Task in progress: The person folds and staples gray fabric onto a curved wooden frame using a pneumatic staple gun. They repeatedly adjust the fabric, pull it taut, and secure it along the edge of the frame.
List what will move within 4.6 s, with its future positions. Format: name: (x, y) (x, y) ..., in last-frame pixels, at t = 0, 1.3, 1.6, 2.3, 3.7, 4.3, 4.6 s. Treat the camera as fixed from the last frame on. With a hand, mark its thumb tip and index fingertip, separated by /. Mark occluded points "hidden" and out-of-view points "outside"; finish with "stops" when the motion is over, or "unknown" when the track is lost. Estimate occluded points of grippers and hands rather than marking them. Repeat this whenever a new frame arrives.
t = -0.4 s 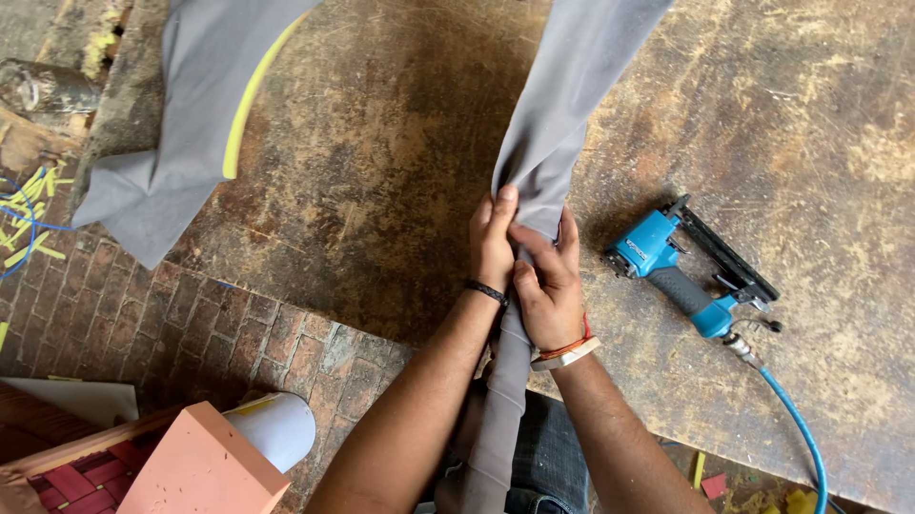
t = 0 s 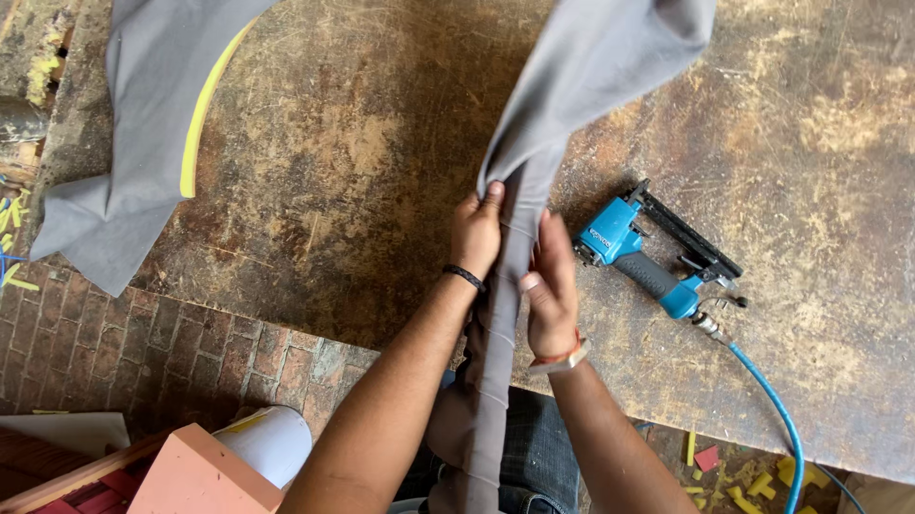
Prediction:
blue pneumatic staple gun: (655, 257) (700, 268) (682, 254) (625, 240) (727, 261) stops
curved wooden frame with pleated gray fabric: (512, 243) (560, 248) (565, 260) (562, 260) (445, 229) (449, 216) (460, 212)
left hand: (495, 183)/(506, 197) (556, 216)/(539, 220) (565, 218)/(547, 219) (568, 216)/(555, 221) (422, 254)/(380, 223) (404, 29)/(417, 42) (327, 84)/(331, 97)
right hand: (530, 278)/(547, 218) (690, 304)/(712, 271) (674, 278)/(692, 270) (647, 265)/(656, 264) (463, 318)/(482, 277) (479, 69)/(483, 46) (494, 116)/(511, 104)

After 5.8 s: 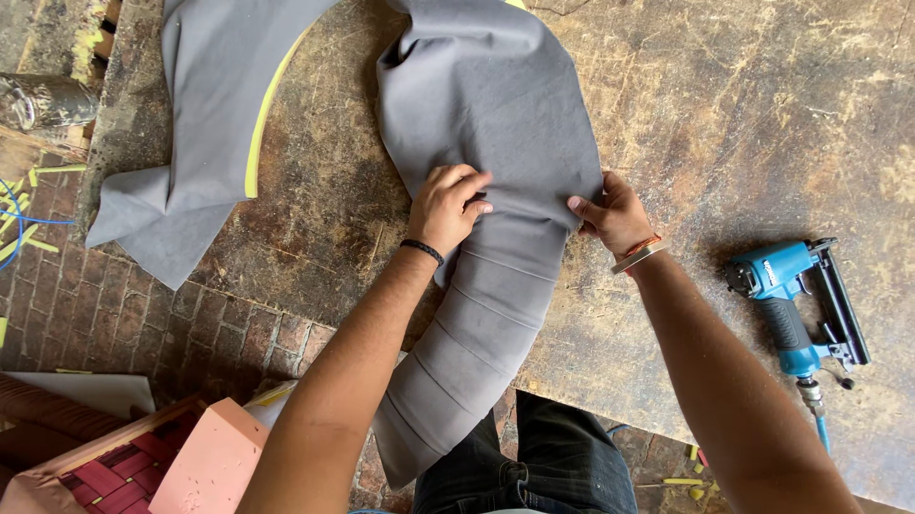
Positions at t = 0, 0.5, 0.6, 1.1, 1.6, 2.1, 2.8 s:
curved wooden frame with pleated gray fabric: (512, 228) (515, 234) (515, 234) (516, 233) (516, 229) (576, 231) (523, 189)
left hand: (488, 207)/(486, 180) (483, 206)/(477, 203) (483, 211)/(476, 204) (476, 204)/(467, 208) (490, 250)/(457, 223) (531, 199)/(533, 202) (523, 188)/(510, 95)
right hand: (570, 198)/(578, 184) (564, 231)/(561, 202) (569, 228)/(565, 213) (580, 221)/(578, 216) (573, 217)/(571, 211) (654, 202)/(663, 197) (562, 108)/(536, 160)

